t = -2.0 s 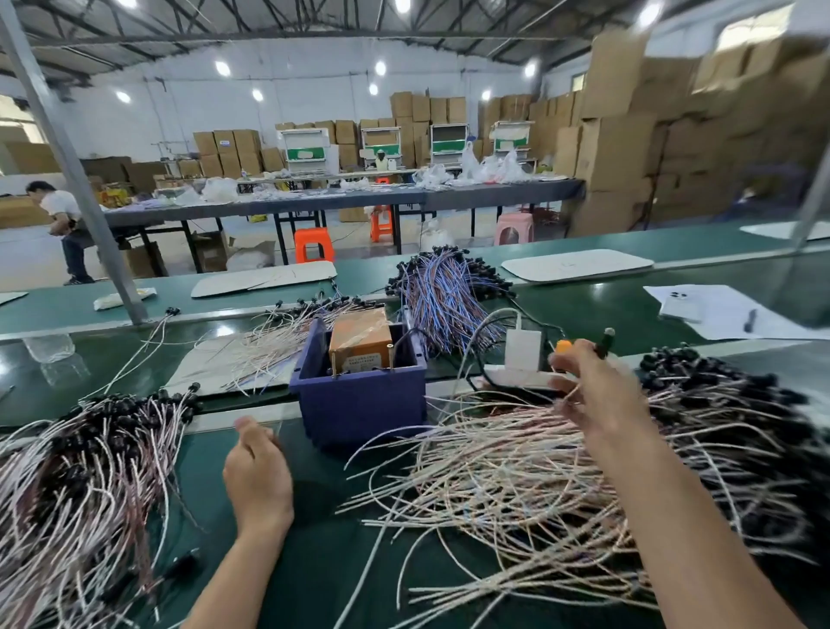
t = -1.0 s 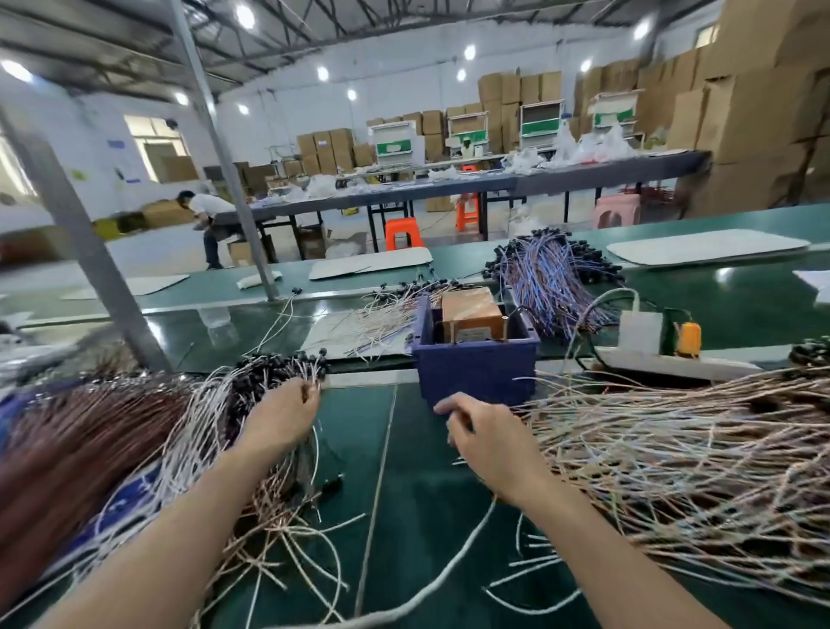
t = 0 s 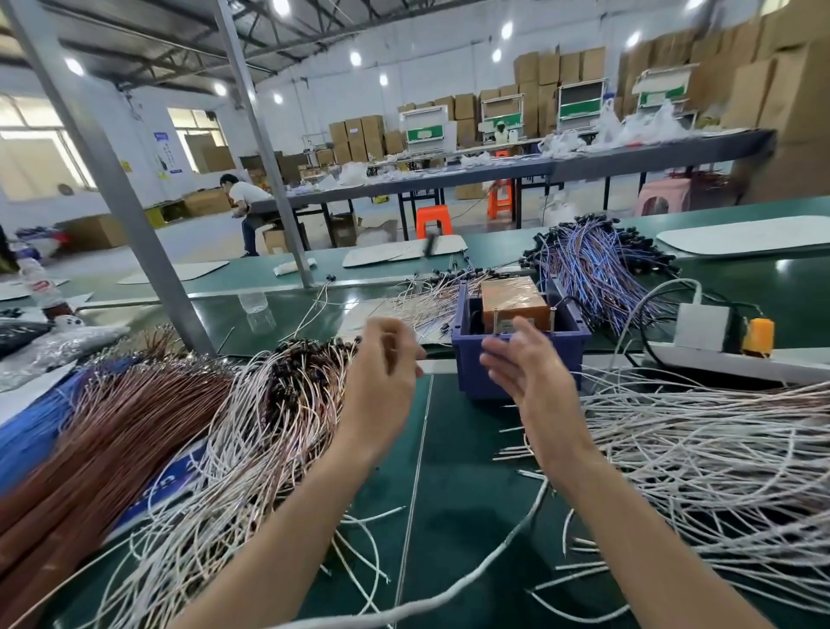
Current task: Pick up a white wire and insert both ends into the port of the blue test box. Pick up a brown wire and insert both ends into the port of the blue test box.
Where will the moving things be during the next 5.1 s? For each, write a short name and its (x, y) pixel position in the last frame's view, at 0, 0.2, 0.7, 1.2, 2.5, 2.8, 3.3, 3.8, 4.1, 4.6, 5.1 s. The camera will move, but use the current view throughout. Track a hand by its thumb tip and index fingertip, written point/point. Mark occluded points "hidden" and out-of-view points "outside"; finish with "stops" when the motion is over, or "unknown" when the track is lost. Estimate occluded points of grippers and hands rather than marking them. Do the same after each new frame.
white and brown wire with black lamp socket: (393, 340) (523, 399) (517, 375) (494, 379) (512, 434) (514, 450) (512, 451) (513, 452) (507, 423) outside hidden
left hand: (411, 328)/(414, 336) (506, 412)/(502, 412) (494, 367)/(508, 347) (447, 326)/(465, 323) (451, 396)/(456, 424) (456, 396)/(460, 425) (462, 398)/(467, 428) (460, 398)/(463, 425) (410, 400)/(430, 409) (440, 401)/(443, 425) (395, 374)/(410, 394)
right hand: (511, 336)/(503, 325) (568, 292)/(548, 293) (525, 377)/(500, 382) (525, 411)/(507, 408) (582, 385)/(579, 369) (574, 382)/(570, 365) (571, 382)/(568, 361) (574, 382)/(569, 363) (629, 368)/(607, 348) outside (561, 382)/(543, 371)

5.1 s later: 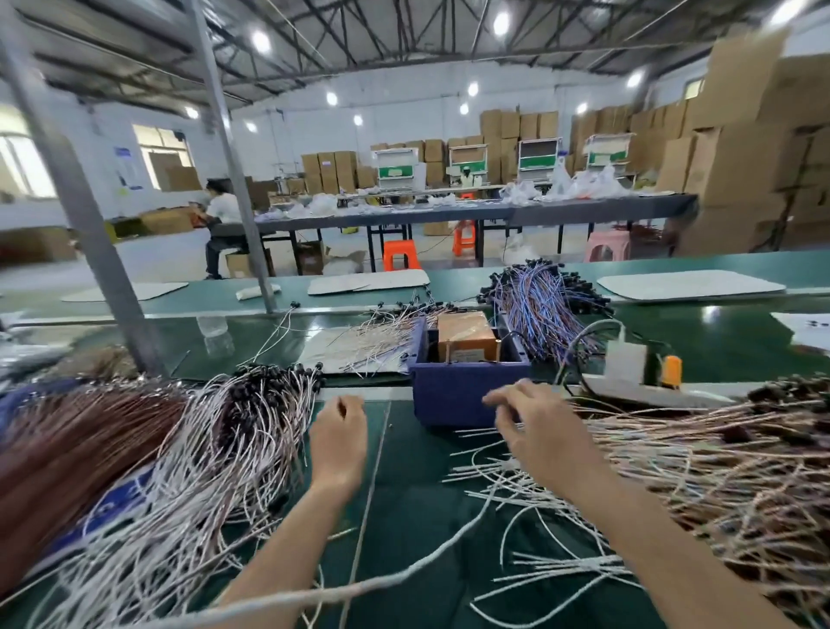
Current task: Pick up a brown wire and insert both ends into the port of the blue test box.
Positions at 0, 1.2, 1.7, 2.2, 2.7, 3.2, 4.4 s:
white and brown wire with black lamp socket: hidden hidden (245, 376) (434, 439) (437, 420) (435, 410) (461, 413)
left hand: (351, 400)/(365, 420) (222, 382)/(223, 371) (245, 375)/(243, 377) (481, 418)/(482, 415) (453, 428)/(453, 422) (391, 399)/(391, 405) (416, 396)/(420, 407)
right hand: (500, 408)/(486, 398) (441, 454)/(429, 460) (440, 453)/(430, 460) (517, 377)/(481, 370) (499, 398)/(482, 384) (458, 423)/(447, 417) (500, 399)/(500, 380)

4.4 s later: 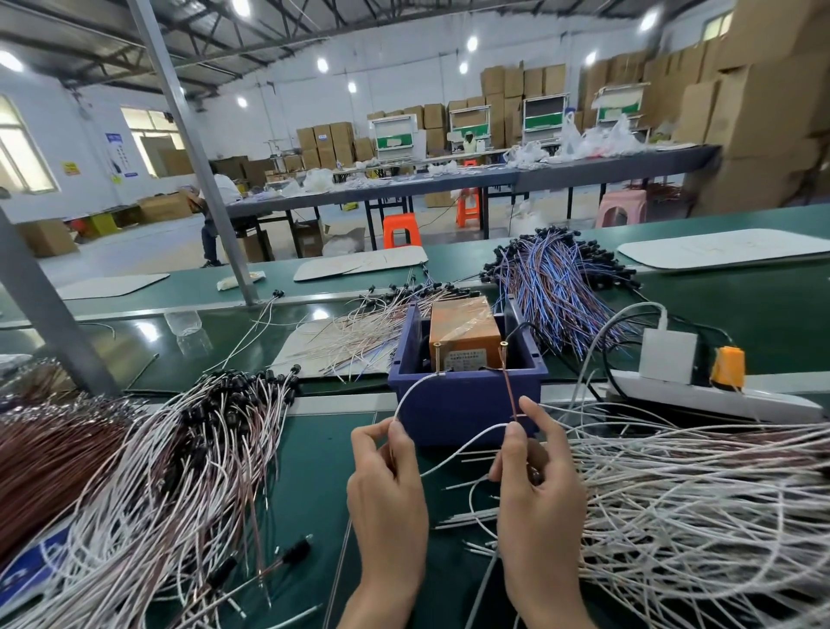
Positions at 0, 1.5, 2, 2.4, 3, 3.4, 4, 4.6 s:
white and brown wire with black lamp socket: (460, 449) (460, 438) (460, 439) (459, 438) (460, 433) stops
left hand: (399, 426)/(406, 438) (395, 411)/(407, 422) (397, 412)/(406, 422) (395, 413)/(403, 419) (395, 412)/(404, 415) stops
right hand: (513, 431)/(513, 400) (508, 433)/(504, 397) (507, 434)/(500, 400) (507, 434)/(502, 397) (506, 425)/(501, 390) (506, 424)/(497, 391) stops

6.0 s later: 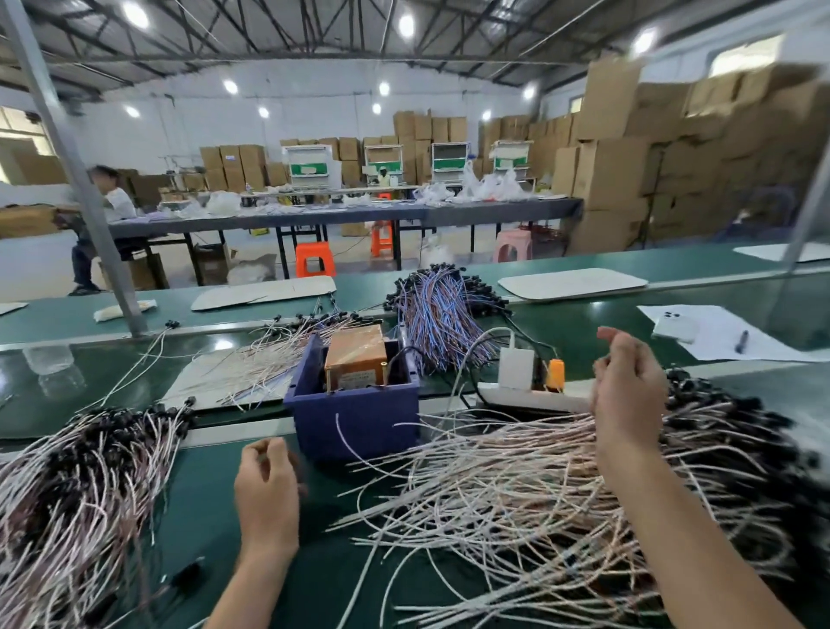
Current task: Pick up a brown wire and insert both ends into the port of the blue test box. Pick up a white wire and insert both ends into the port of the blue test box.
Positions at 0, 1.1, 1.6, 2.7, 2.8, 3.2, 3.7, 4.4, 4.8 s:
white and brown wire with black lamp socket: hidden hidden hidden (274, 476) (266, 456) (325, 419) (350, 431) (340, 431) (364, 441)
left hand: (277, 439)/(291, 449) (130, 456)/(141, 458) (169, 444)/(171, 440) (325, 510)/(324, 494) (308, 490)/(303, 445) (317, 439)/(321, 407) (345, 432)/(355, 416) (254, 397)/(267, 394) (304, 415)/(320, 419)
right hand: (623, 338)/(596, 332) (296, 472)/(274, 478) (287, 476)/(266, 485) (305, 424)/(288, 417) (321, 396)/(304, 379) (408, 322)/(382, 294) (344, 444)/(329, 425) (396, 450)/(381, 445) (411, 417)/(403, 402)

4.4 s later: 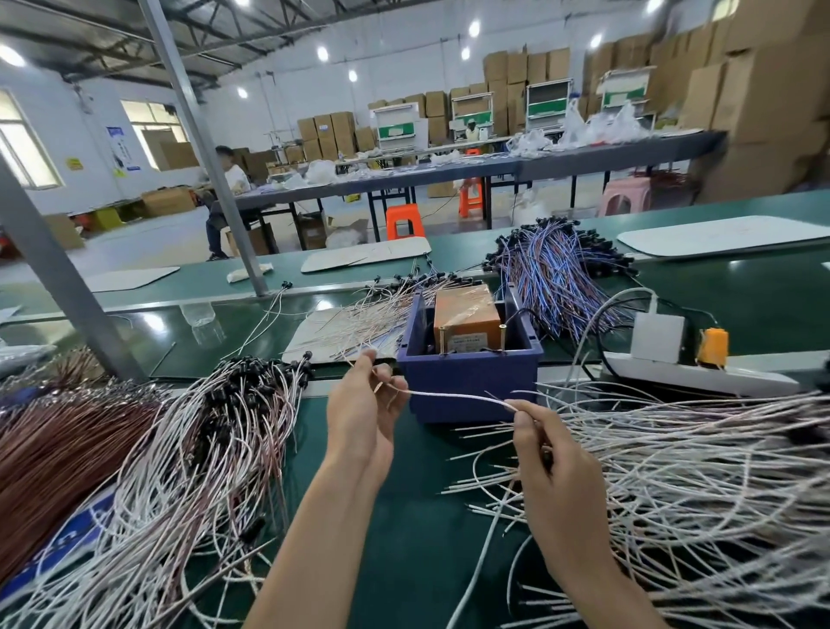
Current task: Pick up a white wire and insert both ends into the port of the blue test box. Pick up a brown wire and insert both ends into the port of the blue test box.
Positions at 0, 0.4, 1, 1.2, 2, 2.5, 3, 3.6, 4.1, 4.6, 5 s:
white and brown wire with black lamp socket: (454, 396) (479, 408) (472, 400) (471, 400) (466, 393) (509, 403) (712, 425) hidden hidden hidden hidden
left hand: (366, 355)/(378, 354) (415, 376)/(431, 381) (428, 370)/(430, 376) (427, 371)/(431, 377) (399, 373)/(403, 377) (393, 380)/(406, 387) (546, 417)/(542, 420) (323, 413)/(325, 421) (303, 390)/(301, 380) (281, 386)/(296, 379) (380, 332)/(382, 309)
right hand: (519, 422)/(501, 414) (533, 386)/(522, 369) (520, 372)/(513, 364) (516, 373)/(509, 363) (521, 373)/(512, 362) (724, 316)/(694, 307) outside (496, 360)/(484, 332) (442, 387)/(427, 357) (449, 386)/(432, 359) (414, 300)/(418, 276)

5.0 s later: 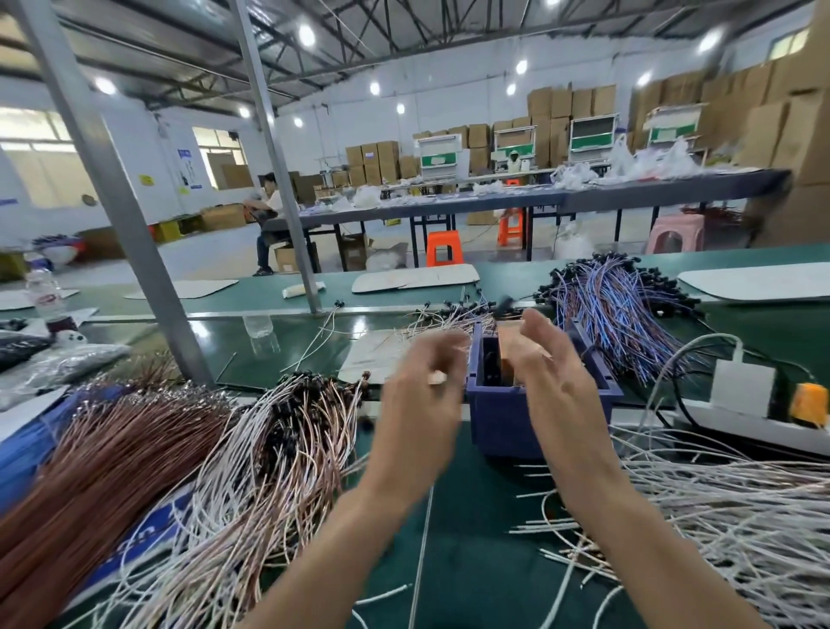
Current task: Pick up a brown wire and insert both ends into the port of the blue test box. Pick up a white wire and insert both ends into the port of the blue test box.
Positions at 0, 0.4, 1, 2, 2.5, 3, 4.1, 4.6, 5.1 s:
white and brown wire with black lamp socket: (438, 370) (531, 447) (524, 438) (538, 544) (540, 561) (537, 565) (729, 497) hidden hidden
left hand: (465, 361)/(469, 340) (505, 433)/(505, 431) (507, 419)/(503, 400) (462, 440)/(472, 439) (484, 449)/(495, 455) (490, 456)/(501, 457) (455, 439)/(445, 436) (463, 435)/(495, 460) (350, 423)/(344, 421)
right hand: (508, 334)/(511, 310) (596, 370)/(571, 365) (558, 457)/(542, 466) (638, 451)/(628, 444) (613, 439)/(604, 440) (605, 447)/(595, 445) outside (790, 398)/outside (529, 494)/(516, 458)

